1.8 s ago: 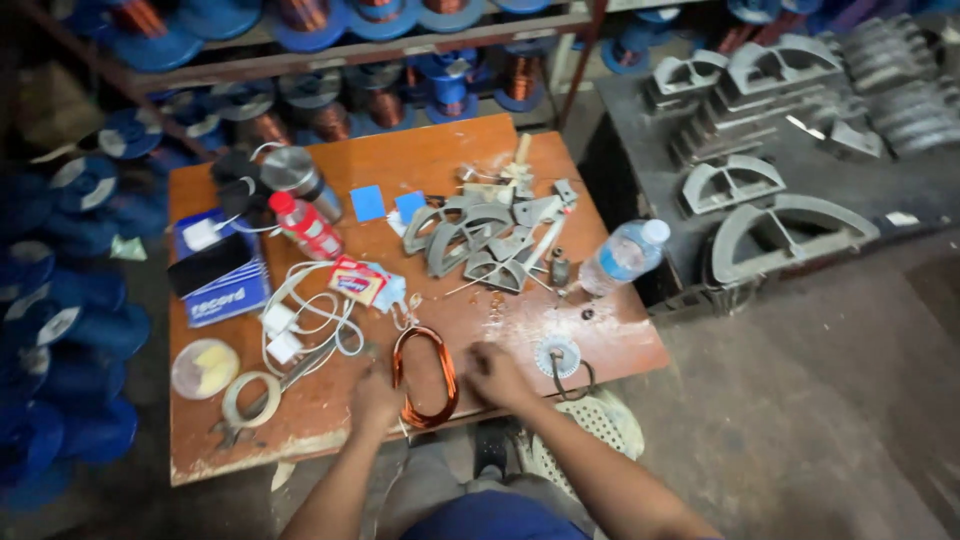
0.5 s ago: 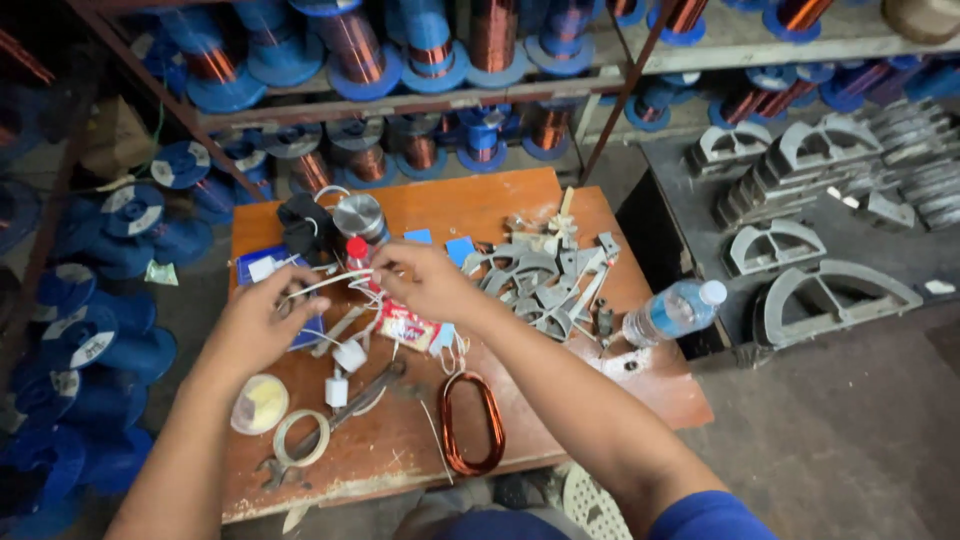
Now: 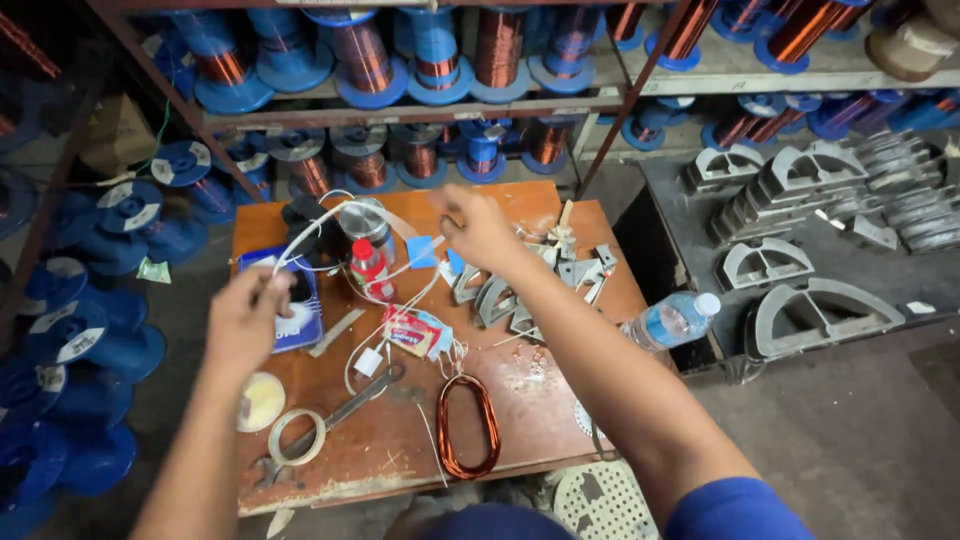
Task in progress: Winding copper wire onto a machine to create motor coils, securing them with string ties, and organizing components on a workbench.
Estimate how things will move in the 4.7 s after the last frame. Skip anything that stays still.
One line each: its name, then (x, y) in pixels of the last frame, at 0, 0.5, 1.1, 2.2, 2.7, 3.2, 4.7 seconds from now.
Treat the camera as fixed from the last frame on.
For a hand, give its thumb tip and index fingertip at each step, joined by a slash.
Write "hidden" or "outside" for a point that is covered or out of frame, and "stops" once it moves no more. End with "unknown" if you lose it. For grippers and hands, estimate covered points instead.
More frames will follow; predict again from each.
white charger with cable: (312, 240) (394, 379) (364, 345) (192, 332) (157, 340) (122, 347) (361, 434)
left hand: (288, 283)/(299, 290) (348, 345)/(367, 365) (345, 306)/(374, 316) outside unknown
right hand: (436, 227)/(426, 207) (390, 261)/(384, 248) (375, 302)/(377, 295) (342, 382)/(340, 330) (256, 297)/(243, 196) (254, 378)/(242, 311) (445, 378)/(419, 374)

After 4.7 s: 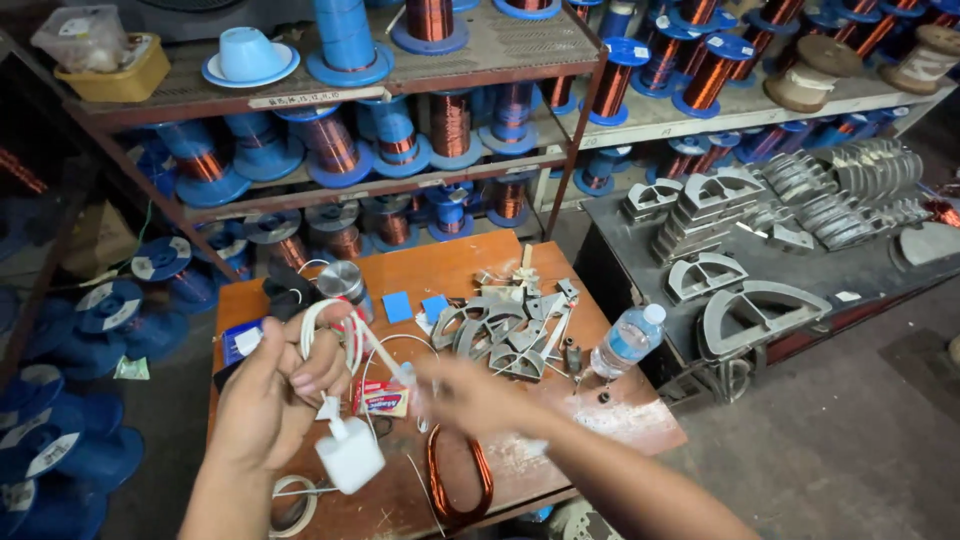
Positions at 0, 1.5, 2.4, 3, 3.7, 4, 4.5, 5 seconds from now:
white charger with cable: (346, 447) (299, 360) (317, 368) (330, 362) stops
white charger with cable: (343, 397) (343, 397) (343, 397) (272, 322) (288, 300) (387, 311) (845, 238) (851, 329)
left hand: (276, 316)/(355, 311) (260, 322)/(275, 329) (294, 371)/(303, 355) (288, 353)/(286, 365) (346, 431)/(342, 447) (236, 432)/(252, 437) (332, 347)/(379, 359) (415, 332)/(432, 376)
right hand: (420, 392)/(396, 392) (302, 381)/(302, 338) (314, 373)/(325, 347) (326, 423)/(323, 397) (352, 407)/(298, 380) (370, 417)/(370, 418) (452, 327)/(453, 340) (461, 334)/(461, 324)

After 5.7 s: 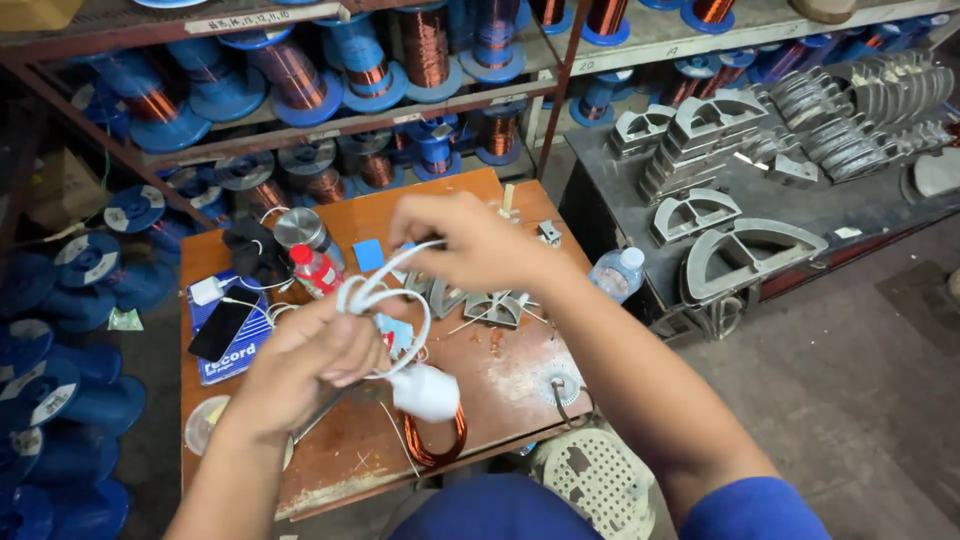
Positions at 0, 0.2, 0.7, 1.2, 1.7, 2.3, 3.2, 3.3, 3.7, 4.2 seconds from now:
white charger with cable: (422, 387) (333, 406) (366, 433) (296, 368) (287, 337) (292, 326) (304, 319) stops
left hand: (341, 315)/(365, 348) (265, 279)/(306, 281) (327, 289)/(339, 360) (289, 287)/(308, 291) (245, 281)/(254, 294) (269, 331)/(269, 320) (279, 363)/(288, 344) (321, 393)/(332, 376) outside outside
right hand: (404, 272)/(398, 257) (431, 331)/(414, 315) (348, 287)/(331, 282) (331, 293)/(304, 296) (276, 355)/(289, 323) (282, 325)/(298, 310) (396, 385)/(391, 371) (435, 405)/(433, 394) (460, 512)/(458, 501) outside

